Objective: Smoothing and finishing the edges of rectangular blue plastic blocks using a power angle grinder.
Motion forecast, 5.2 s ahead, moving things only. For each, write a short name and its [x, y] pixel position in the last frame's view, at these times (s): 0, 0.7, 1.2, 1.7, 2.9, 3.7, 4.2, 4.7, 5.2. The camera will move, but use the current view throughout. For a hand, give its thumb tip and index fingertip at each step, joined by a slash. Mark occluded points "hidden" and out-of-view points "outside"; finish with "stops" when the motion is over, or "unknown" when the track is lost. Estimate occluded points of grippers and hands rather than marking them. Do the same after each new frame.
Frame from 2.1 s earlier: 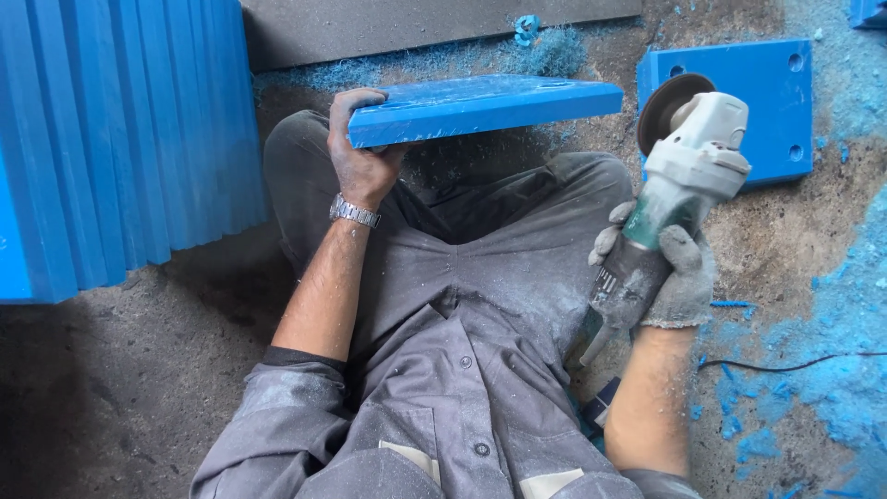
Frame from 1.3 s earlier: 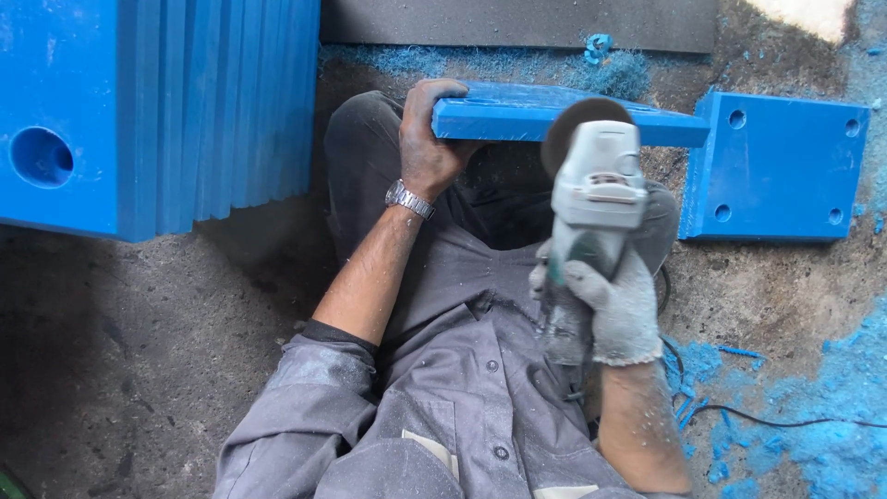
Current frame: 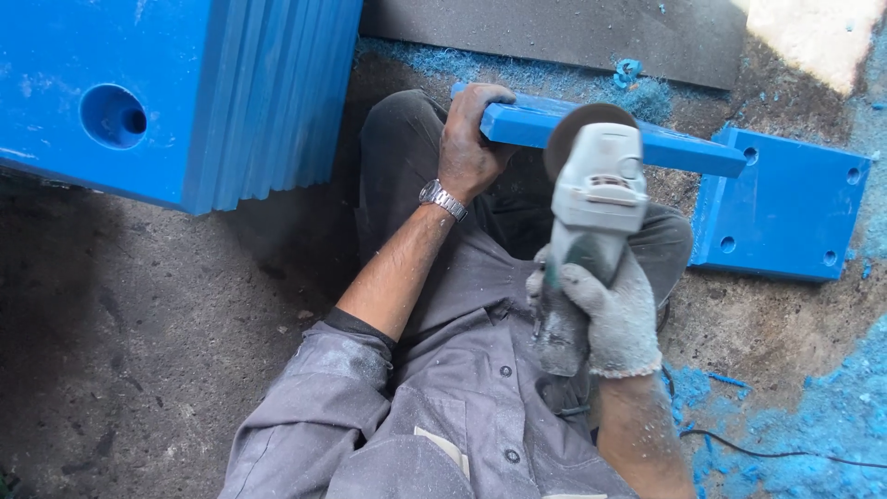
blue plastic block with four holes: [603, 132] [614, 136] [651, 79] [620, 98] [622, 147] [619, 148] [615, 146] [617, 148] [622, 143]
corded angle grinder: [589, 236] [731, 263] [758, 331] [751, 327] [745, 293] [735, 270] [693, 245] [667, 231] [767, 289]
left hand: [530, 137]/[509, 97] [531, 143]/[514, 99] [590, 71]/[582, 26] [712, 127]/[733, 116] [566, 147]/[579, 117] [548, 136]/[553, 100] stops
right hand: [550, 275]/[558, 233] [704, 287]/[697, 248] [765, 334]/[746, 309] [751, 355]/[740, 312] [740, 294]/[741, 270] [727, 266]/[723, 246] [674, 252]/[674, 231] [659, 245]/[670, 220] [764, 285]/[751, 272]

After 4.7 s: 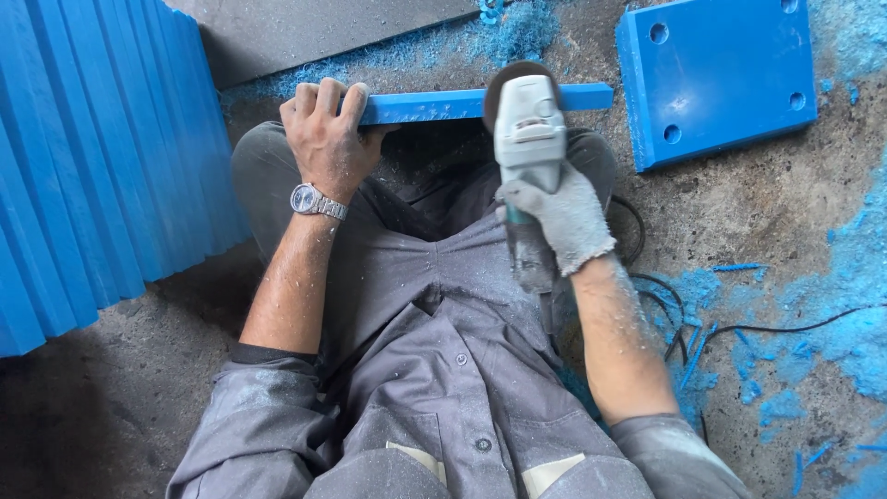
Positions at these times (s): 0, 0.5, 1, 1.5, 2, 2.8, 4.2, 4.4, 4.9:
blue plastic block with four holes: [457, 105] [459, 98] [471, 85] [477, 83] [478, 80] [482, 85] [484, 96] [483, 98] [493, 97]
corded angle grinder: [528, 169] [675, 179] [608, 178] [554, 149] [433, 176] [408, 181] [406, 209] [442, 199] [707, 175]
left hand: [387, 122]/[362, 91] [389, 121]/[357, 88] [384, 111]/[335, 90] [391, 125]/[359, 102] [390, 126]/[360, 104] [393, 128]/[358, 105] [402, 140]/[368, 120] [399, 141]/[364, 121] [406, 134]/[376, 111]
right hand: [520, 189]/[533, 155] [662, 179]/[659, 167] [602, 179]/[603, 149] [539, 153]/[540, 127] [428, 187]/[435, 166] [395, 199]/[404, 174] [404, 209]/[404, 192] [436, 196]/[435, 184] [722, 145]/[692, 143]

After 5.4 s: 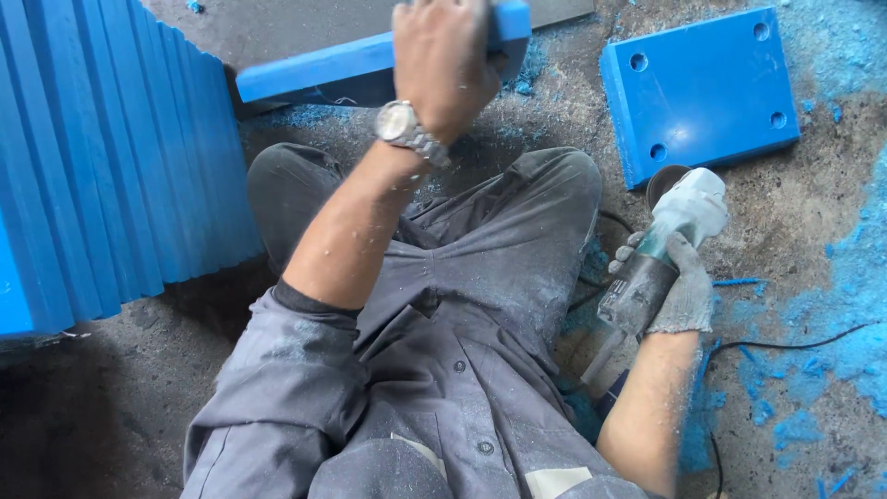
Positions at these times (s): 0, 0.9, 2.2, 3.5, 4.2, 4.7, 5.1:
blue plastic block with four holes: [377, 67] [433, 108] [433, 123] [431, 137] [439, 141] [448, 121] [427, 92]
corded angle grinder: [665, 249] [611, 188] [546, 183] [477, 241] [568, 229] [695, 275] [676, 269]
left hand: [499, 50]/[477, 14] [371, 137]/[313, 101] [375, 154]/[334, 128] [394, 171]/[353, 145] [393, 177]/[360, 156] [381, 161]/[340, 127] [312, 127]/[267, 104]
right hand: [676, 238]/[666, 224] [608, 201]/[593, 166] [517, 200]/[518, 175] [474, 256]/[474, 208] [567, 227]/[540, 215] [701, 267]/[700, 249] [645, 268]/[692, 274]

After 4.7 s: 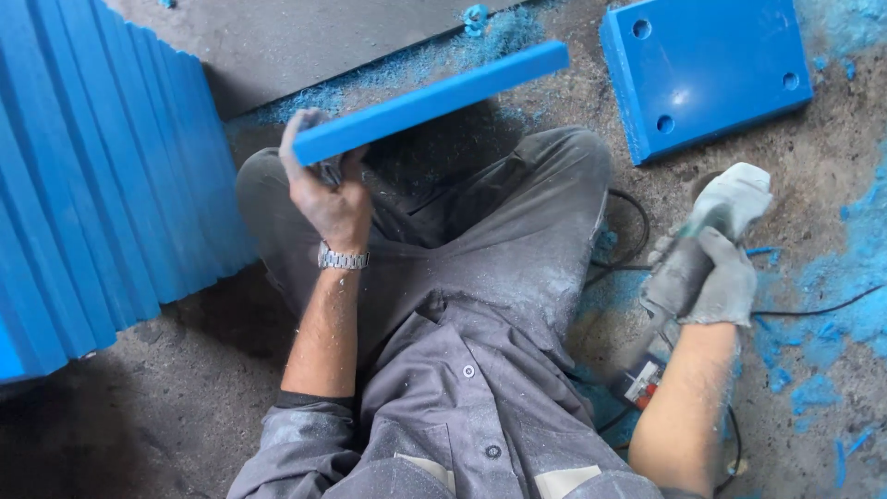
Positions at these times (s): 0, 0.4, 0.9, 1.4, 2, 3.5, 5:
blue plastic block with four holes: [432, 101] [407, 71] [399, 45] [409, 73] [492, 69] [463, 97] [442, 103]
corded angle grinder: [707, 238] [686, 233] [693, 222] [698, 239] [673, 215] [642, 143] [552, 148]
left hand: [367, 151]/[317, 119] [288, 122]/[236, 102] [361, 50]/[318, 22] [488, 50]/[508, 1] [471, 71]/[469, 40] [384, 138]/[343, 113] [367, 144]/[336, 123]
right hand: [713, 230]/[711, 211] [654, 235]/[703, 236] [665, 227]/[705, 214] [680, 263]/[698, 222] [675, 249]/[670, 188] [642, 144]/[623, 125] [539, 151]/[535, 126]

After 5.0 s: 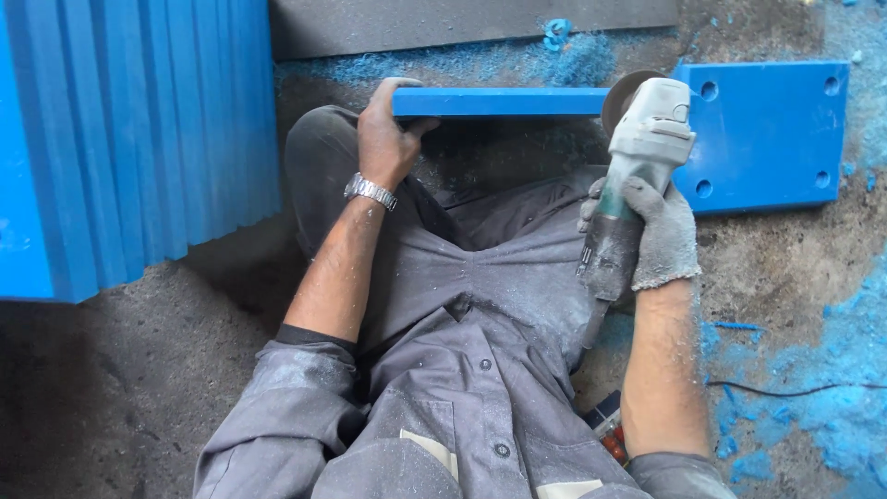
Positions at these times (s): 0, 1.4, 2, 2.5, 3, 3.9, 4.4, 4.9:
blue plastic block with four holes: [527, 103] [549, 100] [544, 102] [540, 100] [548, 86] [549, 81] [527, 87] [520, 92]
corded angle grinder: [633, 183] [470, 177] [452, 190] [749, 185] [718, 282] [711, 226] [695, 187] [561, 175]
left hand: [436, 119]/[415, 87] [426, 112]/[411, 74] [431, 116]/[411, 82] [436, 120]/[415, 89] [553, 90]/[546, 45] [495, 91]/[475, 45] [437, 99]/[409, 60] [443, 106]/[411, 65]
right hand: [625, 182]/[618, 156] [451, 195]/[455, 170] [454, 180]/[444, 166] [766, 166]/[722, 158] [744, 269]/[735, 258] [723, 237]/[706, 191] [698, 186]/[681, 152] [554, 187]/[556, 160]

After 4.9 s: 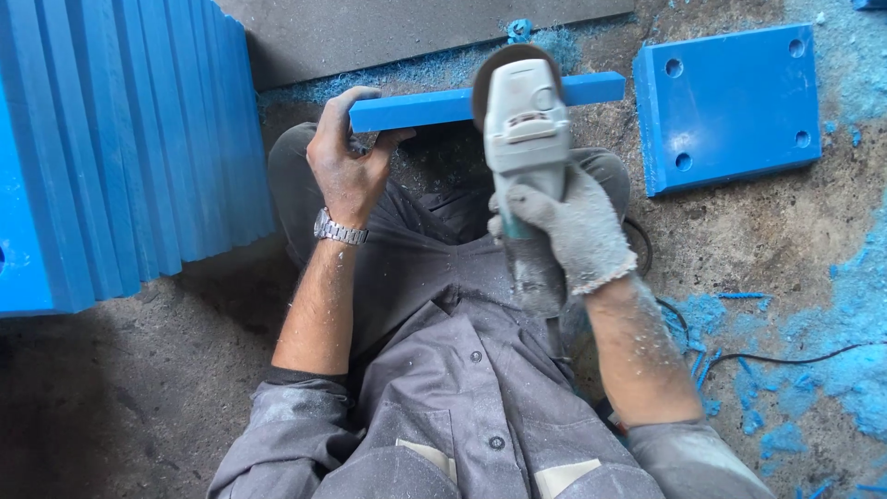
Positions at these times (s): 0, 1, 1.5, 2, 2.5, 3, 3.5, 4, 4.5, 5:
blue plastic block with four holes: [478, 104] [500, 100] [495, 104] [494, 119] [521, 86] [487, 73] [484, 70] [543, 157] [485, 196] [200, 162]
corded angle grinder: [527, 177] [508, 251] [509, 251] [747, 188] [682, 262] [681, 263] [684, 256] [692, 261] stops
left hand: [407, 126]/[370, 93] [426, 149]/[389, 117] [427, 155]/[397, 123] [432, 166]/[404, 136] [434, 125]/[418, 91] [358, 69]/[358, 51] [358, 84]/[334, 51] [435, 182]/[402, 166] [439, 260]/[395, 221] [179, 395]/[120, 299]
right hand: [520, 190]/[521, 164] [502, 270]/[491, 220] [488, 256]/[476, 232] [769, 168]/[709, 162] [673, 261]/[692, 256] [649, 272]/[700, 274] [653, 267]/[708, 263] [670, 203]/[667, 199] [599, 229]/[577, 210] [440, 265]/[412, 200]

